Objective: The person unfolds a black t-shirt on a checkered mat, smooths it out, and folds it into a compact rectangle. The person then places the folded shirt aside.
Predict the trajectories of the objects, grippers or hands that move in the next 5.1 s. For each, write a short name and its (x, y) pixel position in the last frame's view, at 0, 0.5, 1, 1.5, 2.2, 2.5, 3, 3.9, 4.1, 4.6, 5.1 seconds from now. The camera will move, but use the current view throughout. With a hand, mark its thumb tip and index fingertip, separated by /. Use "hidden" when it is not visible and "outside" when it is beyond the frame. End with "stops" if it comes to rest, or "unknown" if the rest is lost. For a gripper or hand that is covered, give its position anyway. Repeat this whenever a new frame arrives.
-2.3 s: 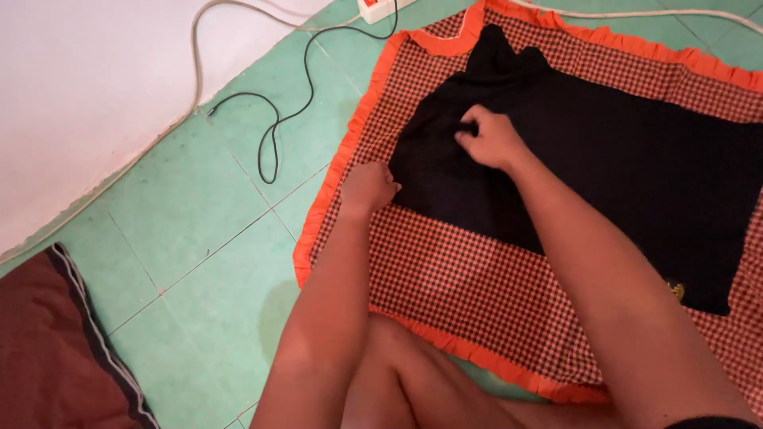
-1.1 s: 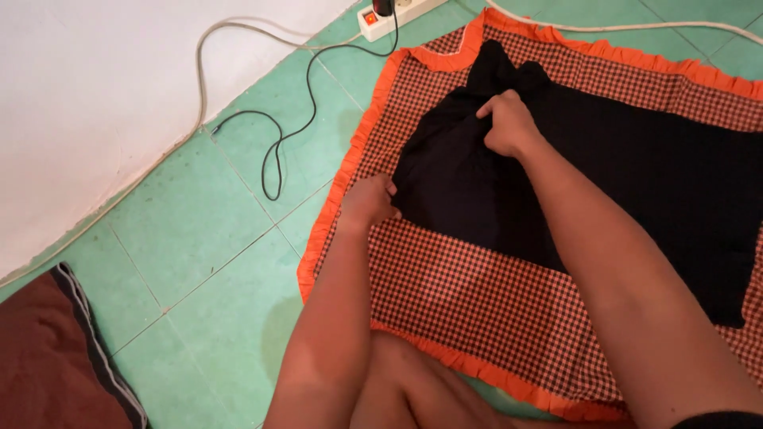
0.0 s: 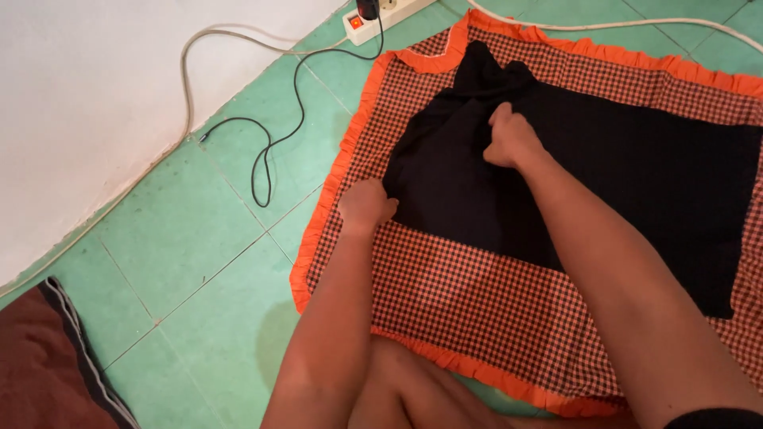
black t-shirt with yellow logo: (570, 176) (570, 174) (566, 176) (567, 179) (571, 185) (571, 181) (576, 181) (592, 181) (592, 184) (599, 186) (592, 185)
left hand: (392, 201)/(380, 208) (389, 197)/(384, 202) (391, 195)/(388, 193) (388, 204)/(382, 196) (397, 192)/(383, 203) (394, 194)/(378, 194) (447, 203)/(445, 190) (570, 245)/(577, 210) (583, 260)/(589, 220) (625, 283)/(630, 240) (625, 285)/(625, 238)
right hand: (490, 149)/(497, 124) (508, 135)/(508, 112) (480, 123)/(462, 118) (489, 135)/(456, 110) (500, 190)/(520, 184) (504, 194)/(515, 192) (558, 215)/(570, 205) (718, 254)/(736, 240) (729, 253)/(737, 247) (636, 275)/(649, 247) (676, 295)/(723, 258)

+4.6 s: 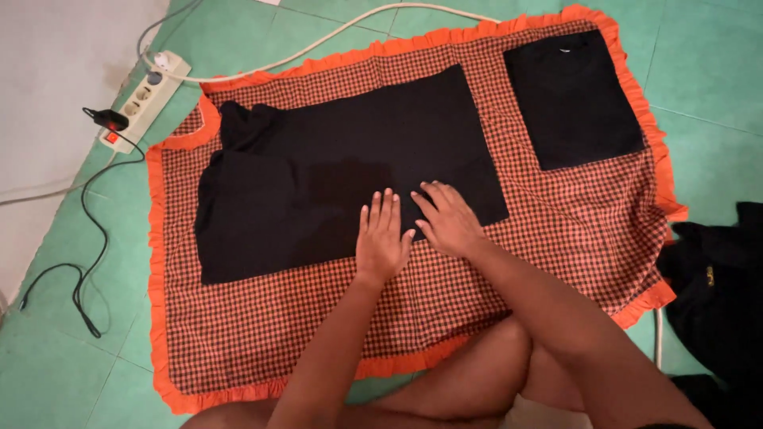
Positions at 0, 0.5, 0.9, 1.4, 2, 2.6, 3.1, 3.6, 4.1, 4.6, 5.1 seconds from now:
black t-shirt with yellow logo: (348, 170) (348, 172) (348, 172) (348, 174) (347, 178) (338, 182) (333, 177) (313, 181) (314, 180) (326, 179) (329, 178)
left hand: (413, 232)/(397, 198) (413, 234)/(392, 198) (413, 235)/(392, 198) (363, 255)/(360, 220) (269, 265)/(256, 232) (256, 233)/(229, 214) (258, 235)/(227, 212) stops
right hand: (417, 222)/(414, 196) (458, 219)/(475, 173) (426, 231)/(439, 185) (428, 231)/(439, 184) (429, 228)/(440, 182) (366, 218)/(361, 195) (259, 177)/(264, 146) (223, 184)/(207, 176) (254, 183)/(209, 168) (265, 171)/(253, 139) (283, 174)/(291, 154)

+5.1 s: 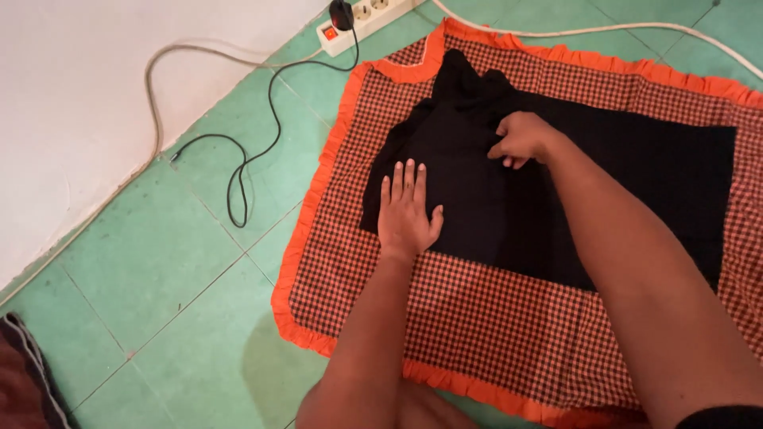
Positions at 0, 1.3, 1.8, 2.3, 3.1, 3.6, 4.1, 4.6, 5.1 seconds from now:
black t-shirt with yellow logo: (551, 186) (551, 185) (559, 193) (558, 198) (557, 196) (556, 192) (555, 191) (557, 192) (562, 199)
left hand: (439, 208)/(421, 167) (438, 208)/(422, 168) (399, 204)/(388, 208) (385, 210)/(375, 213) (423, 161)/(414, 169) (409, 168)/(408, 168) (421, 143)/(426, 150) (414, 175)/(407, 174) (410, 200)/(400, 199)
right hand: (489, 156)/(498, 137) (444, 122)/(446, 110) (462, 154)/(461, 147) (494, 245)/(490, 236) (462, 115)/(465, 107) (455, 122)/(450, 117) (460, 146)/(435, 128) (459, 191)/(450, 175) (488, 209)/(490, 207)

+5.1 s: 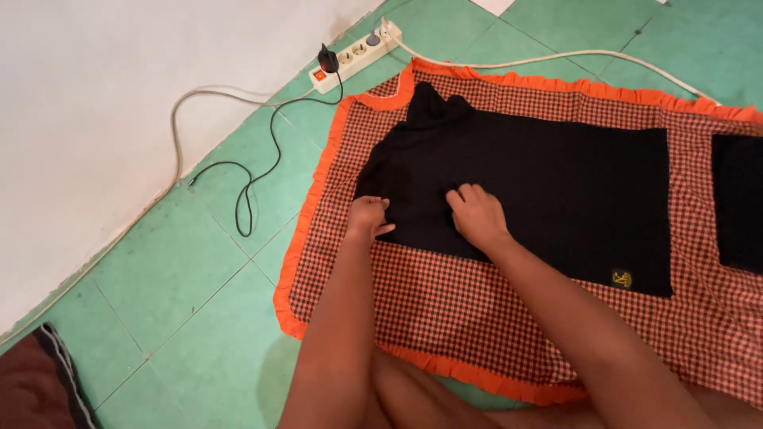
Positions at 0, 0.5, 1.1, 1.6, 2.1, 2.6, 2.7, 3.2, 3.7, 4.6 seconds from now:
left hand: (387, 200)/(381, 201) (380, 214)/(378, 212) (396, 213)/(385, 220) (390, 218)/(385, 226) (418, 212)/(390, 183) (423, 221)/(381, 180) (430, 226)/(401, 178) (434, 234)/(411, 200) (410, 251)/(414, 205) (382, 227)/(383, 218)
right hand: (456, 205)/(457, 202) (460, 220)/(457, 215) (451, 211)/(451, 204) (438, 227)/(440, 201) (424, 222)/(447, 184) (452, 233)/(483, 186) (489, 243)/(515, 197) (570, 276)/(602, 237) (599, 289)/(600, 241) (637, 267)/(630, 258)

